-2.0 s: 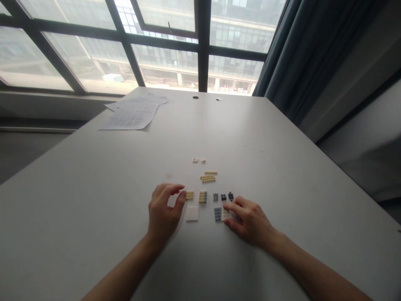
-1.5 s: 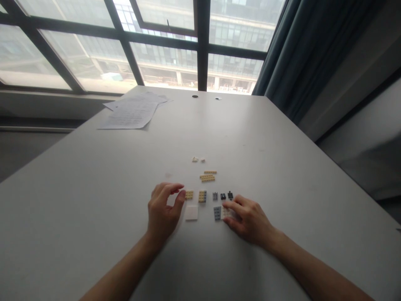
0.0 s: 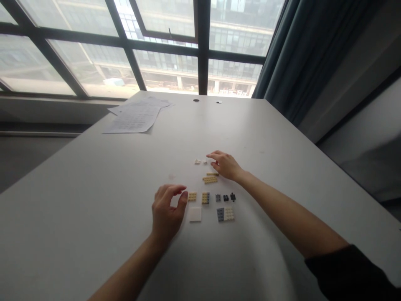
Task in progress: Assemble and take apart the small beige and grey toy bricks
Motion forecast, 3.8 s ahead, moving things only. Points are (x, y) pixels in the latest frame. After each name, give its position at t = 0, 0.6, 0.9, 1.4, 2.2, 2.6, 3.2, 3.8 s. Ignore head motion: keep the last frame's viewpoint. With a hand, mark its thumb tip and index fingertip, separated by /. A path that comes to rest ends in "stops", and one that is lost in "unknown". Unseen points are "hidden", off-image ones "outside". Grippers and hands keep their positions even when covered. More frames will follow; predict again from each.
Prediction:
thin beige strip brick: (212, 174) (209, 174) (213, 170) (210, 170) (204, 195) (204, 205) (200, 198) (199, 200)
left hand: (184, 194)/(184, 191) (184, 192)/(185, 191) (184, 193)/(185, 192) (185, 192)/(185, 191) (201, 207)/(202, 195) (198, 204)/(201, 205) (202, 207)/(198, 191) (204, 207)/(202, 190)
right hand: (213, 163)/(206, 157) (212, 173)/(212, 172) (216, 168)/(214, 171) (214, 171)/(212, 171) (208, 193)/(211, 197) (206, 201)/(209, 206) (207, 205)/(208, 201) (203, 207)/(206, 203)

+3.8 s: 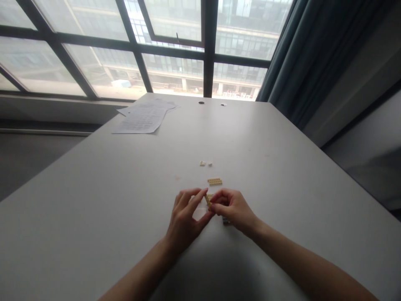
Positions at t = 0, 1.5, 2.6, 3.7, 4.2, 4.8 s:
thin beige strip brick: (214, 180) (220, 176) (211, 200) (218, 203) (216, 201) (215, 198)
left hand: (210, 208)/(208, 191) (205, 205)/(200, 189) (211, 211)/(207, 194) (210, 212)/(209, 196) stops
right hand: (209, 207)/(212, 204) (225, 182)/(217, 172) (213, 213)/(209, 192) (211, 210)/(210, 200) (219, 195)/(212, 196) (215, 196)/(211, 193)

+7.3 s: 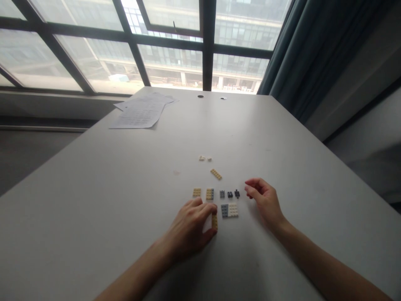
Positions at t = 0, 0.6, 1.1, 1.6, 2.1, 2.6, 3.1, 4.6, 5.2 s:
thin beige strip brick: (214, 222) (215, 232) (215, 230) (214, 229) (213, 231) (214, 229) (215, 230) (216, 236) (216, 236)
thin beige strip brick: (216, 222) (217, 232) (217, 230) (217, 229) (216, 231) (217, 229) (218, 230) (219, 236) (219, 236)
wide long beige plate: (216, 174) (216, 174) (216, 174) (216, 174) (215, 174) (217, 172) (239, 163) (210, 212) (211, 212)
left hand: (212, 228)/(217, 215) (213, 236)/(219, 225) (213, 243)/(220, 219) (211, 239)/(219, 218) (211, 244)/(222, 218) (210, 239)/(221, 219) (211, 240)/(222, 218) (211, 220)/(207, 201) (207, 221)/(209, 203)
right hand: (246, 186)/(246, 185) (247, 185)/(248, 184) (249, 178)/(249, 177) (228, 180)/(218, 167) (223, 181)/(210, 170) (221, 178)/(214, 168) (250, 160)/(230, 165) (210, 227)/(205, 203) (219, 224)/(213, 202)

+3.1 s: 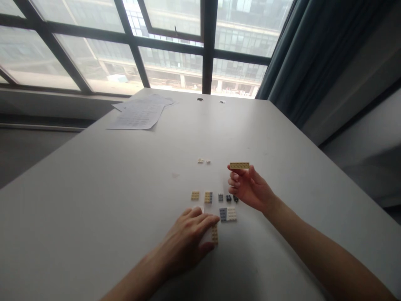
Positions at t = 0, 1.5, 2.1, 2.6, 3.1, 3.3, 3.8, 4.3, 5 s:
wide long beige plate: (239, 166) (210, 215) (210, 216) (209, 233) stops
small white brick: (208, 162) (208, 162) (208, 162) (208, 162) (208, 162) (208, 162) (208, 162) (208, 162) (218, 177)
left hand: (209, 245)/(220, 222) (210, 223)/(206, 205) (205, 225)/(208, 206) (204, 243)/(210, 225) (206, 246)/(211, 225) (206, 244)/(210, 226) (208, 245)/(210, 217) (198, 174)/(198, 164) (219, 177)/(219, 175)
right hand: (249, 163)/(229, 168) (209, 231)/(204, 206) (218, 228)/(212, 205) (218, 245)/(213, 223) (217, 246)/(214, 225) (216, 246)/(213, 226) (218, 242)/(214, 216) (239, 199)/(235, 189) (240, 189)/(239, 173)

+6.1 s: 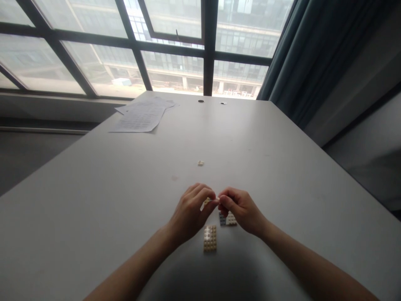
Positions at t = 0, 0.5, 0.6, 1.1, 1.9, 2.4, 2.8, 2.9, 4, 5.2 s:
small white brick: (217, 199) (221, 203) (221, 203) (219, 202) (211, 214) stops
curved white piece: (201, 163) (201, 163) (201, 163) (201, 163) (201, 163) (201, 163) (201, 163) (200, 166) (183, 215) (183, 215)
black cross-shaped brick: (236, 200) (236, 200) (236, 200) (236, 200) (236, 200) (236, 200) (236, 200) (236, 200) (236, 200) (262, 174)
left hand: (216, 201)/(214, 205) (220, 206)/(220, 204) (219, 204)/(219, 204) (220, 204)/(215, 204) (199, 183)/(197, 188) (204, 168)/(198, 160) (202, 162)/(200, 163) (203, 163)/(200, 163) (171, 212)/(175, 201) (170, 211)/(173, 202)
right hand: (220, 196)/(220, 206) (219, 195)/(223, 211) (220, 195)/(222, 209) (224, 203)/(223, 205) (215, 216)/(213, 213) (243, 208)/(241, 205) (243, 204)/(242, 203) (245, 204)/(243, 203) (246, 206)/(240, 198) (265, 175)/(261, 174)

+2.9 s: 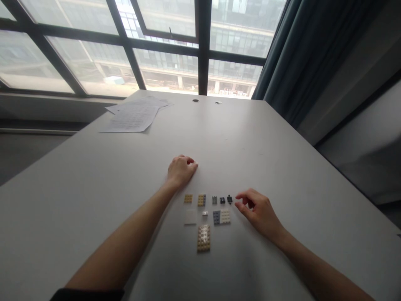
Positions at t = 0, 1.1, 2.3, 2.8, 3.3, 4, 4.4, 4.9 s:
curved white piece: (193, 166) (176, 215) stops
black cross-shaped brick: (229, 199) (229, 199) (256, 172) stops
black square brick: (222, 200) (222, 200) (222, 200) (222, 200) (222, 199) (259, 182) stops
beige and grey brick block: (201, 201) (201, 201) (201, 201) (201, 201) (202, 200) (234, 181) (246, 174) (246, 174)
left hand: (196, 163)/(194, 163) (164, 213)/(168, 202) (163, 212)/(166, 202) (183, 211)/(185, 201) (203, 204)/(208, 198) (243, 177)/(248, 174) (248, 176)/(249, 167) (195, 198)/(197, 186)
right hand: (238, 202)/(237, 202) (240, 204)/(233, 197) (258, 174)/(255, 172) (236, 196)/(231, 191) (224, 201)/(219, 199) (261, 184)/(258, 184) (263, 182)/(259, 179) (227, 202)/(224, 194)

